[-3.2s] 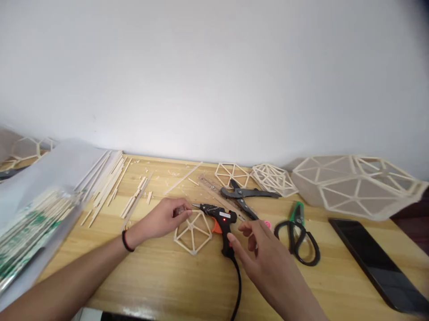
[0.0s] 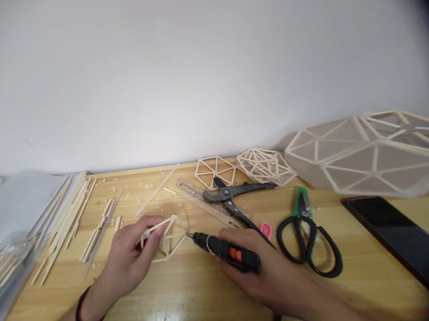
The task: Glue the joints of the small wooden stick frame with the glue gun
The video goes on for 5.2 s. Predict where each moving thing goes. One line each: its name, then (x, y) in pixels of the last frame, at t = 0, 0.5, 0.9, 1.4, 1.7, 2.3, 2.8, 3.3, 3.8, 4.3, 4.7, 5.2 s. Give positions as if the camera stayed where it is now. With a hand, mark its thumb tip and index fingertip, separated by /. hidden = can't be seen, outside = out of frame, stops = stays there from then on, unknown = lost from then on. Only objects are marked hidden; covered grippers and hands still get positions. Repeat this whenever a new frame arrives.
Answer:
left hand: (160, 230)/(166, 225) (160, 227)/(167, 224) (161, 229)/(168, 224) (169, 236)/(175, 235) (168, 234)/(173, 233) (164, 228)/(169, 223) (163, 224)/(166, 221) (166, 222)/(169, 222) stops
right hand: (227, 259)/(234, 270) (230, 260)/(231, 268) (223, 257)/(232, 267) (225, 257)/(234, 268) (227, 260)/(235, 271) (228, 259)/(238, 269) (224, 255)/(234, 266) (221, 256)/(231, 266) (214, 251)/(232, 261) (211, 247)/(235, 261) (211, 248)/(234, 262) (211, 248)/(238, 261)

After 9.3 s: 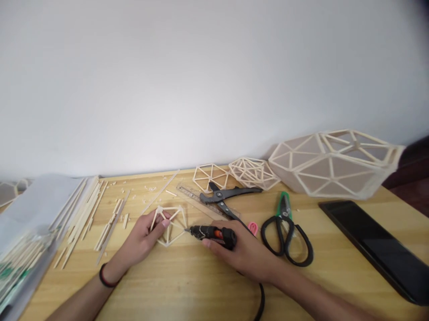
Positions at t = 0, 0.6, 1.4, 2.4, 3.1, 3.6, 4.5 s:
right hand: (203, 240)/(222, 248) (201, 240)/(216, 249) (203, 238)/(211, 245) (203, 239)/(222, 247) (203, 238)/(214, 249) (203, 239)/(215, 248) (205, 238)/(223, 247)

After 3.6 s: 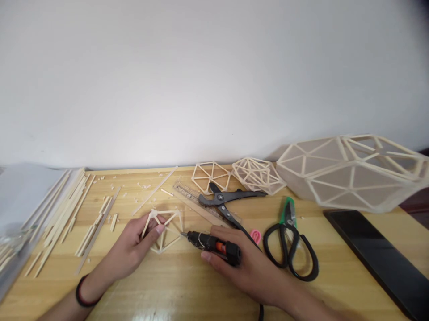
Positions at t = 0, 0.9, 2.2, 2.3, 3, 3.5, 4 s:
right hand: (202, 251)/(215, 261) (205, 250)/(225, 261) (204, 254)/(217, 265) (204, 251)/(218, 265) (204, 252)/(219, 266) (204, 252)/(220, 263) (204, 250)/(223, 262)

